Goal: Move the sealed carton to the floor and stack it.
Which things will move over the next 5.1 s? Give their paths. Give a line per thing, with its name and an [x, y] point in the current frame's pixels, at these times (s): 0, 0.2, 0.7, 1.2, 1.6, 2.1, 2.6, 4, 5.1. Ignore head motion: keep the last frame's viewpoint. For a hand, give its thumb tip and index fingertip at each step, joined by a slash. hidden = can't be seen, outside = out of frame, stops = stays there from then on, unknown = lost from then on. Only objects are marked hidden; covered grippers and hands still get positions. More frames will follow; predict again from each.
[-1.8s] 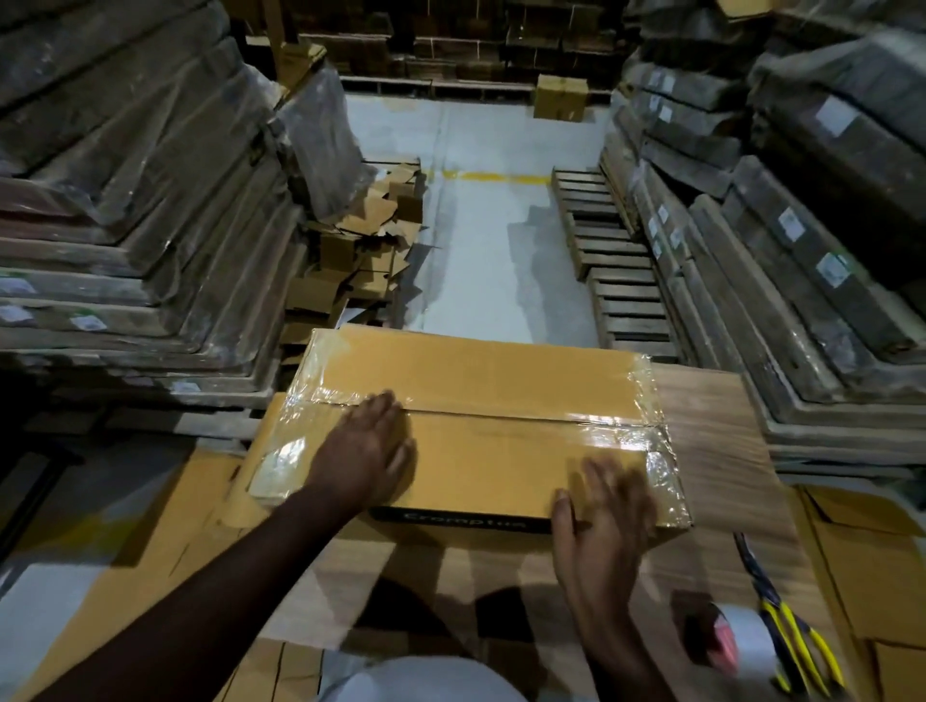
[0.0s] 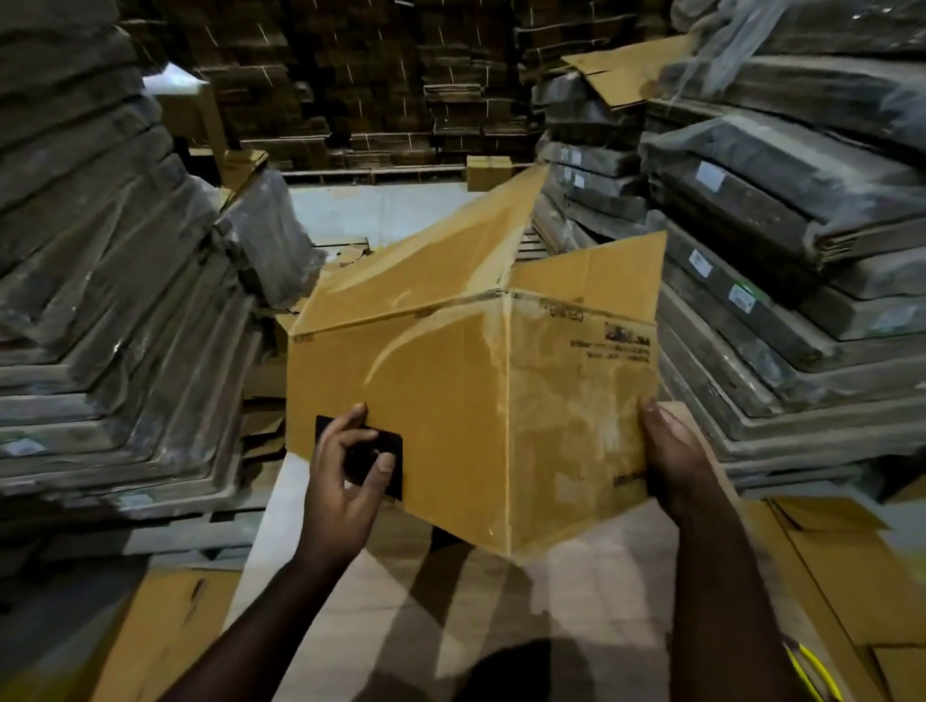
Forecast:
brown Crompton carton with taped seams: [475, 384] [440, 427] [414, 440] [432, 435] [434, 432] [419, 447] [428, 444] [462, 447] [493, 438]
left hand: [387, 451]/[379, 431] [436, 461]/[378, 380] [465, 494]/[428, 427] [237, 376]/[200, 401] [273, 436]/[249, 414] [244, 496]/[201, 500] [273, 464]/[270, 418] [394, 359]/[383, 314] [492, 418]/[443, 357]
right hand: [640, 389]/[615, 400] [612, 411]/[601, 410] [460, 477]/[505, 433] [565, 512]/[553, 499] [488, 470]/[518, 446] [452, 393]/[484, 331] [459, 375]/[501, 322] [494, 446]/[512, 414] [527, 477]/[555, 494]

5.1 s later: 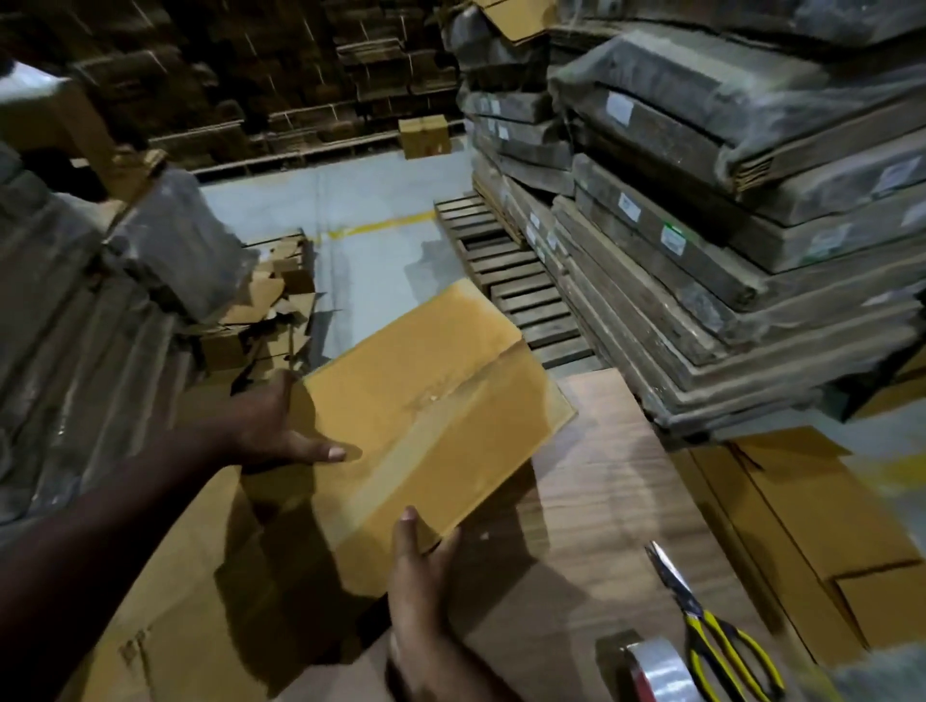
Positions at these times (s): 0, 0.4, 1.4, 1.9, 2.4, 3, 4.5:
brown Crompton carton with taped seams: [362, 470] [458, 527] outside outside outside outside outside
left hand: [343, 454]/[293, 382] [404, 469]/[291, 372] outside outside outside outside/[923, 505] outside
right hand: [407, 508]/[454, 513] [446, 513]/[536, 471] outside outside outside outside outside

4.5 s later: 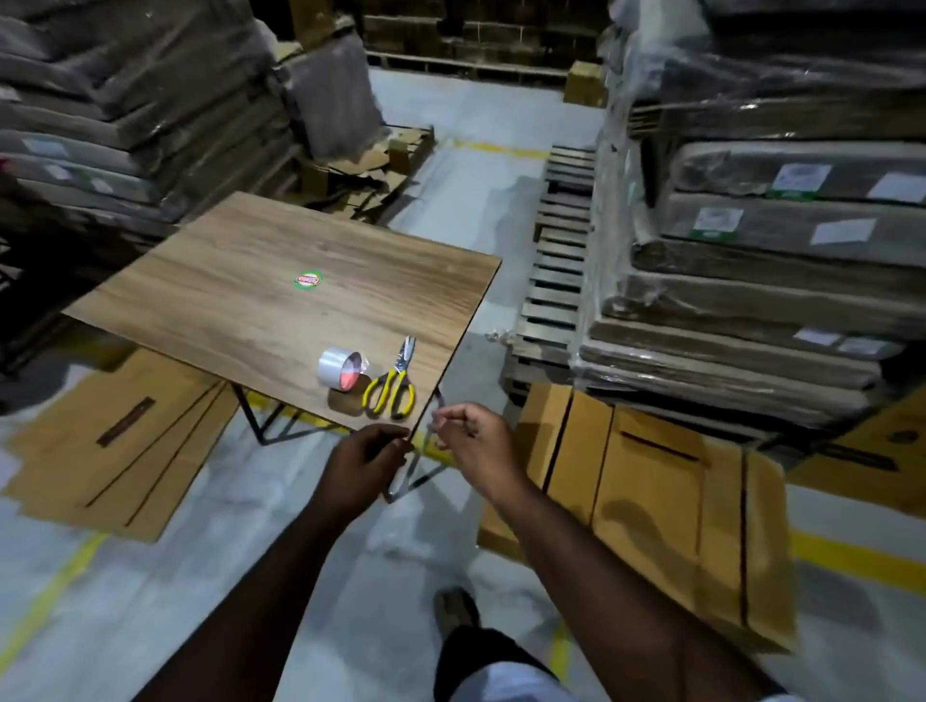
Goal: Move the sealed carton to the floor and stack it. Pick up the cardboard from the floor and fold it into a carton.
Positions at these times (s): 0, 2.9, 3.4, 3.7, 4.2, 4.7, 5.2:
brown Crompton ceiling fan carton: [109, 427] hidden hidden hidden [62, 354] outside outside

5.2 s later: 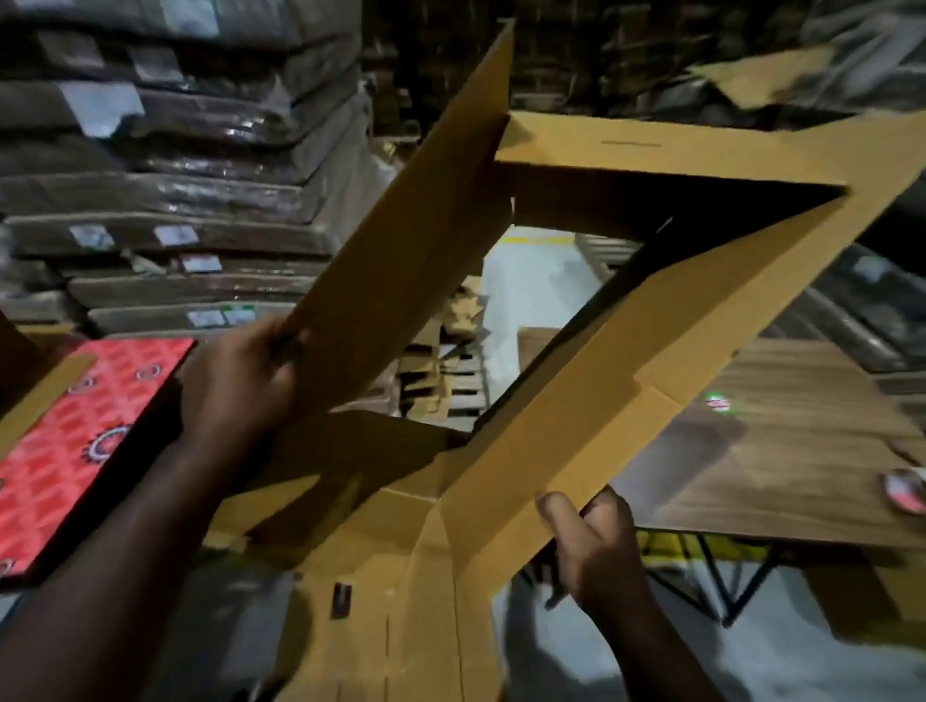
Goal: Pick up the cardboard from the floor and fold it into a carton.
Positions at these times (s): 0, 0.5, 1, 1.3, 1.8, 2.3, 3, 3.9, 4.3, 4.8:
brown Crompton ceiling fan carton: [499, 355] [826, 360] [782, 304] [768, 264] [756, 243] [783, 243] [783, 258] [737, 308] [735, 317] [724, 314]
left hand: [297, 345]/[307, 325] [705, 239]/[728, 221] [695, 186]/[707, 177] [676, 164]/[666, 153] [602, 174]/[606, 175] [676, 209]/[659, 180] [647, 209]/[638, 206] [628, 281]/[615, 271] [656, 297]/[638, 294] [669, 234]/[655, 192]
right hand: [538, 499]/[561, 533] [812, 439]/[808, 483] [900, 344]/outside [876, 267]/[866, 258] [830, 250]/[822, 238] [854, 226]/[856, 208] [892, 247]/[869, 250] [807, 300]/[821, 308] [823, 266]/[815, 292] [799, 269]/[795, 291]

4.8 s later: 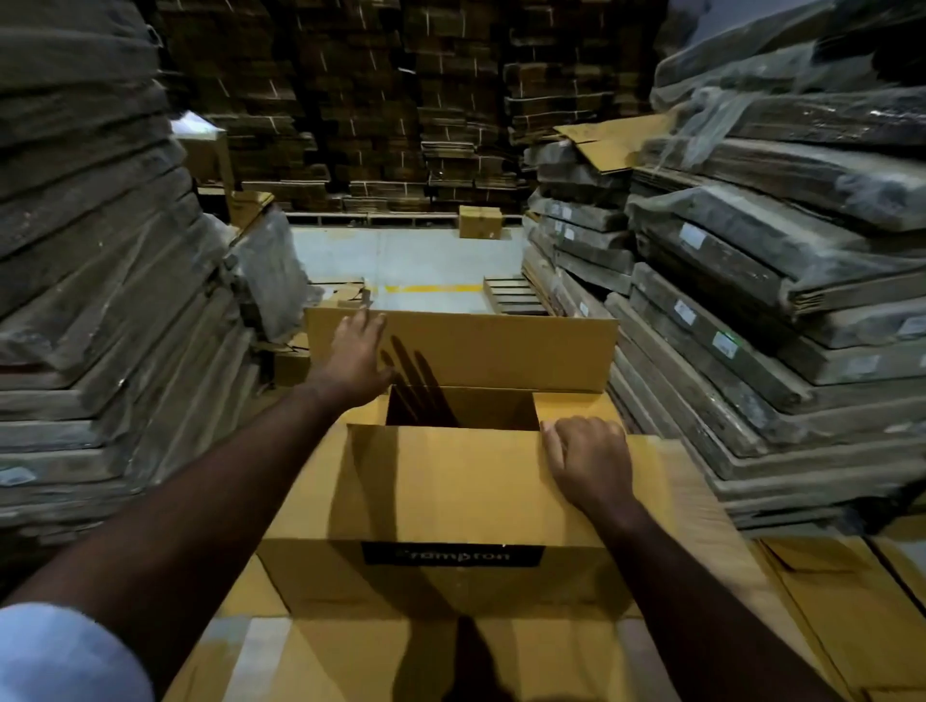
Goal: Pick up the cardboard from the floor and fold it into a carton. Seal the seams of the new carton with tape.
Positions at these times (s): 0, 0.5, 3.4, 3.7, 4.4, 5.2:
brown Crompton ceiling fan carton: [460, 485] [472, 498] [447, 520] [436, 520] [451, 520] [435, 516]
roll of clear tape with red core: hidden hidden hidden [737, 611] [435, 487] [333, 488]
left hand: [396, 370]/[379, 312] [410, 372]/[415, 351] [534, 498]/[509, 461] [534, 498]/[510, 461] [330, 469]/[338, 464] [298, 464]/[308, 460]
right hand: [548, 423]/[555, 444] [516, 471]/[512, 450] unknown

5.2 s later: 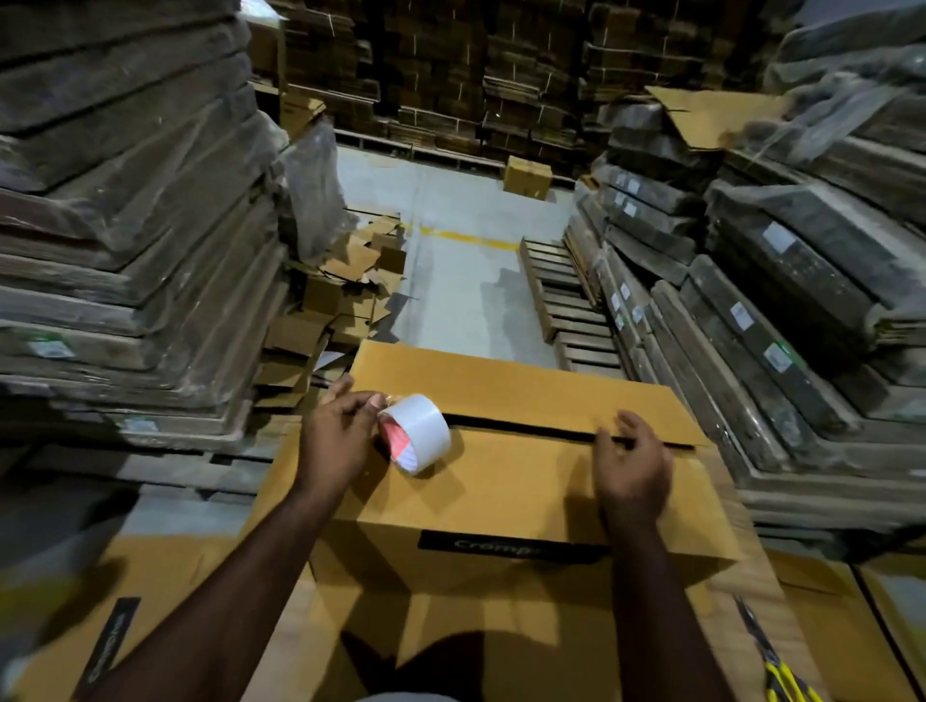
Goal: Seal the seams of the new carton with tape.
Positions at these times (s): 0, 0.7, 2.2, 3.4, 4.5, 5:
brown Crompton ceiling fan carton: [499, 478] [519, 472] stops
roll of clear tape with red core: [414, 433] [415, 416] [406, 414] [417, 408] stops
left hand: [375, 401]/[382, 398] [380, 387]/[384, 386] [309, 396]/[320, 401] [314, 402]/[320, 402] [321, 376]/[340, 382] [400, 440]/[373, 381]
right hand: [600, 429]/[622, 418] [638, 439]/[685, 447] [417, 417]/[420, 374] [431, 416]/[434, 383] [429, 421]/[437, 390] [434, 423]/[441, 384]

